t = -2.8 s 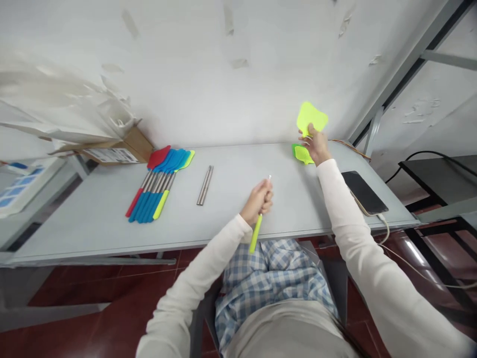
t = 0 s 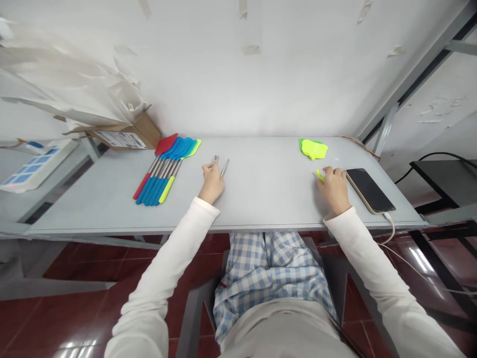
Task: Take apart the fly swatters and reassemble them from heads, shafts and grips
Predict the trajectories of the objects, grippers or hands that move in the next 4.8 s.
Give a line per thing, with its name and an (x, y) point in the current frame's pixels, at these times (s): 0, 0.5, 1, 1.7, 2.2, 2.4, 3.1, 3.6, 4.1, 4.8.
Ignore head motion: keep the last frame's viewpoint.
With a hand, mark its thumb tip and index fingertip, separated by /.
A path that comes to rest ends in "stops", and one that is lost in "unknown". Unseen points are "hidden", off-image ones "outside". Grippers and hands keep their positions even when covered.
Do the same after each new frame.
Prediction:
steel swatter shaft: (215, 162) (224, 170) (211, 162) (219, 166) stops
neon yellow swatter head: (195, 147) (195, 147) (195, 147) (195, 147) (213, 137) (260, 156) (297, 146) (330, 133) (300, 160) (296, 157)
steel swatter shaft: (177, 168) (177, 168) (177, 168) (180, 166) (198, 160) (219, 163) (260, 158) (269, 155) (252, 168) (245, 175)
neon yellow swatter grip: (167, 190) (167, 190) (167, 190) (173, 181) (177, 174) (179, 171) (233, 166) (224, 168) (211, 175) (201, 185)
left hand: (220, 179)/(220, 161) (225, 177)/(215, 163) (212, 171)/(206, 166) (180, 176)/(173, 172) (194, 169)/(192, 165) (220, 167)/(220, 164) (277, 157)/(272, 161) (272, 159)/(264, 163) (274, 168)/(271, 167) (271, 171)/(264, 176)
right hand: (319, 178)/(322, 172) (322, 176)/(328, 164) (314, 166)/(317, 155) (266, 174)/(263, 160) (266, 171)/(262, 166) (282, 148)/(267, 158) (298, 150)/(296, 144) (318, 139)/(323, 138) (292, 162)/(297, 158) (299, 152)/(302, 148)

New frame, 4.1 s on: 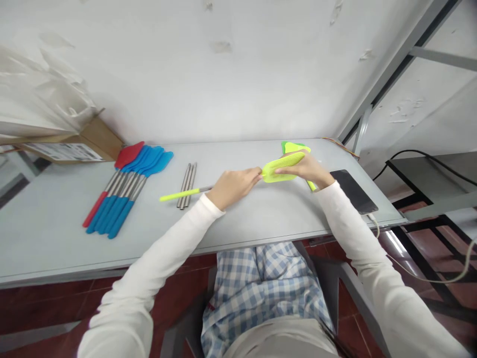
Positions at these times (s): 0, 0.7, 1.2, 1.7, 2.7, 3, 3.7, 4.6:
neon yellow swatter head: (283, 167) (280, 166) (319, 130) (303, 152) stops
steel swatter shaft: (230, 182) (220, 194) (204, 179) (178, 154) (236, 141) (239, 149) (211, 176) (171, 186)
neon yellow swatter grip: (180, 195) (162, 212) (182, 211) (204, 209) (251, 170) (251, 171) (292, 178) (311, 174)
left hand: (256, 178)/(254, 176) (254, 181)/(246, 186) (178, 125)/(186, 147) (173, 102)/(178, 119) (238, 133)/(247, 145) (247, 140)/(246, 146) (221, 176)/(223, 167) (193, 184)/(191, 176)
right hand: (276, 170)/(280, 164) (281, 160)/(285, 154) (325, 125)/(330, 114) (293, 141)/(291, 142) (249, 169)/(253, 184) (246, 167)/(255, 183) (290, 178)/(293, 177) (307, 175)/(319, 166)

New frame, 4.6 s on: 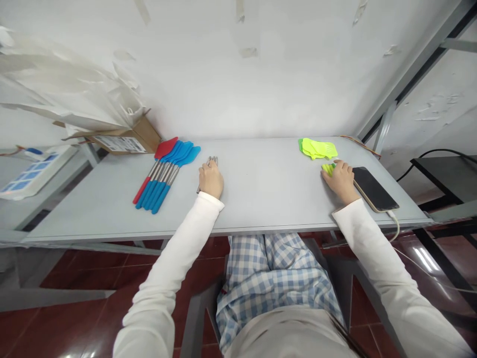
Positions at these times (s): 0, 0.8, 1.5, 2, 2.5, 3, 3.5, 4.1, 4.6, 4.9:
steel swatter shaft: (206, 169) (192, 166) (220, 173) stops
blue swatter head: (192, 155) (192, 155) (197, 151) (248, 147) (240, 151) (209, 150) (207, 152) (273, 145) (295, 139) (298, 133)
steel swatter shaft: (173, 176) (178, 174) (182, 172) (230, 169) (220, 171) (196, 171) (193, 170) (237, 167) (264, 161) (265, 162)
blue swatter grip: (161, 199) (161, 199) hidden hidden hidden hidden hidden (198, 187) (240, 173) (242, 179)
left hand: (217, 174)/(215, 167) (190, 173)/(186, 168) (179, 179)/(178, 180) (231, 173)/(231, 172) (219, 172)/(219, 170) (210, 181)/(186, 168) (201, 180)/(191, 170) (237, 169)/(236, 163) (276, 157)/(273, 152) (277, 154)/(276, 153)
right hand: (324, 172)/(336, 163) (280, 168)/(275, 164) (278, 171)/(273, 172) (278, 171)/(273, 172) (278, 172)/(274, 172) (277, 170)/(274, 173) (276, 170)/(274, 173) (273, 163)/(265, 162) (290, 145)/(288, 147) (292, 139)/(296, 142)

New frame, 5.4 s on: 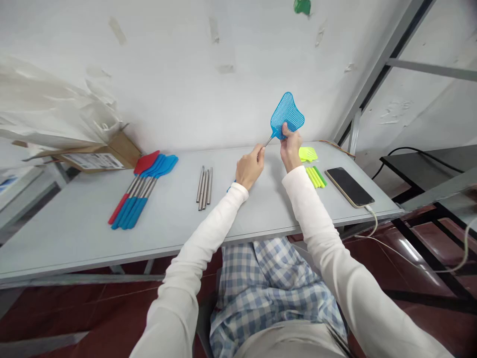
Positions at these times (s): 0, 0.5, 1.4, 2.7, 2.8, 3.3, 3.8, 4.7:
blue swatter head: (286, 115) (274, 122) (280, 111) (273, 131) (280, 145) (277, 179) (287, 180) (279, 171)
steel swatter shaft: (259, 153) (250, 161) (255, 154) (240, 169) (239, 171) (239, 185) (233, 183) (231, 179)
blue swatter grip: (230, 189) hidden hidden hidden hidden (190, 194) (174, 180) (175, 185)
left hand: (264, 150)/(265, 151) (261, 149)/(261, 150) (265, 142)/(262, 153) (254, 160)/(254, 158) (254, 168)/(253, 170) (260, 186)/(255, 188) (233, 179)/(234, 188) (244, 185)/(236, 172)
right hand: (285, 120)/(285, 123) (272, 129)/(274, 132) (276, 119)/(277, 117) (263, 144)/(264, 140) (278, 151)/(275, 148) (285, 180)/(269, 179) (299, 174)/(287, 180) (275, 171)/(282, 171)

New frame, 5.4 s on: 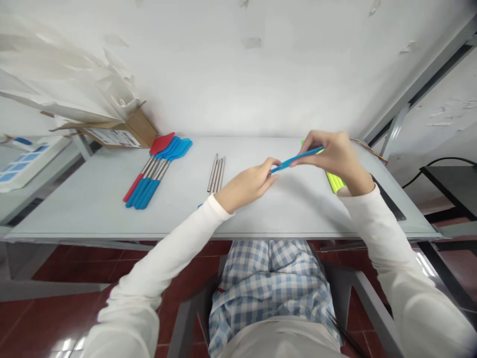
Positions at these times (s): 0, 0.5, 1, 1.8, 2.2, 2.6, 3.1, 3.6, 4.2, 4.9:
blue swatter head: (300, 157) (299, 126) (289, 105) (291, 81) (311, 127) (321, 149) (308, 145) (315, 148) (326, 153) (326, 153)
steel swatter shaft: (246, 185) (279, 165) (270, 155) (265, 153) (236, 163) (259, 148) (273, 163) (271, 170) (276, 176) (232, 159)
blue swatter grip: (201, 206) (232, 195) (254, 186) (238, 212) (193, 237) (244, 215) (253, 221) (256, 227) (236, 215) (253, 186)
left hand: (278, 175)/(280, 164) (287, 150)/(288, 150) (283, 133)/(278, 150) (265, 159)/(266, 174) (230, 184)/(227, 203) (260, 153)/(257, 167) (274, 167)/(274, 175) (270, 189)/(279, 173) (281, 180)/(276, 176) (236, 142)/(228, 158)
right hand: (286, 161)/(297, 156) (317, 78)/(291, 101) (309, 36)/(282, 76) (273, 23)/(277, 61) unknown

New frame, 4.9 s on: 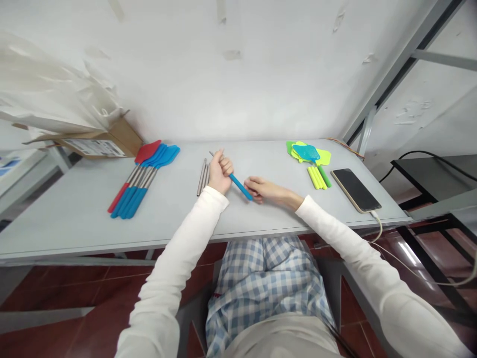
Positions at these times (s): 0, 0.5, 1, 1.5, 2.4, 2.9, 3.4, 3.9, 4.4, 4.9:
blue swatter head: (306, 152) (306, 152) (306, 152) (303, 152) (274, 145) (280, 150) (288, 151) stops
steel swatter shaft: (219, 163) (226, 163) (219, 182) (211, 172) (209, 173) (208, 174) (205, 172) (191, 172) (196, 185) (196, 185)
blue swatter grip: (241, 187) (242, 187) (298, 183) (304, 180) stops
left hand: (223, 147)/(216, 162) (234, 151)/(223, 159) (229, 170)/(227, 166) (218, 182)/(205, 167) (211, 178)/(201, 173) (211, 178)/(201, 173) (205, 177)/(195, 172) (194, 174)/(183, 167) (150, 184)/(143, 182) (155, 181)/(149, 180)
right hand: (240, 179)/(245, 192) (241, 181)/(245, 199) (300, 181)/(304, 185) (300, 161)/(310, 150) (273, 150)/(270, 150) (278, 155)/(278, 157) (294, 154)/(301, 150) (300, 153)/(306, 150) (308, 141)/(310, 135) (287, 179)/(290, 174)

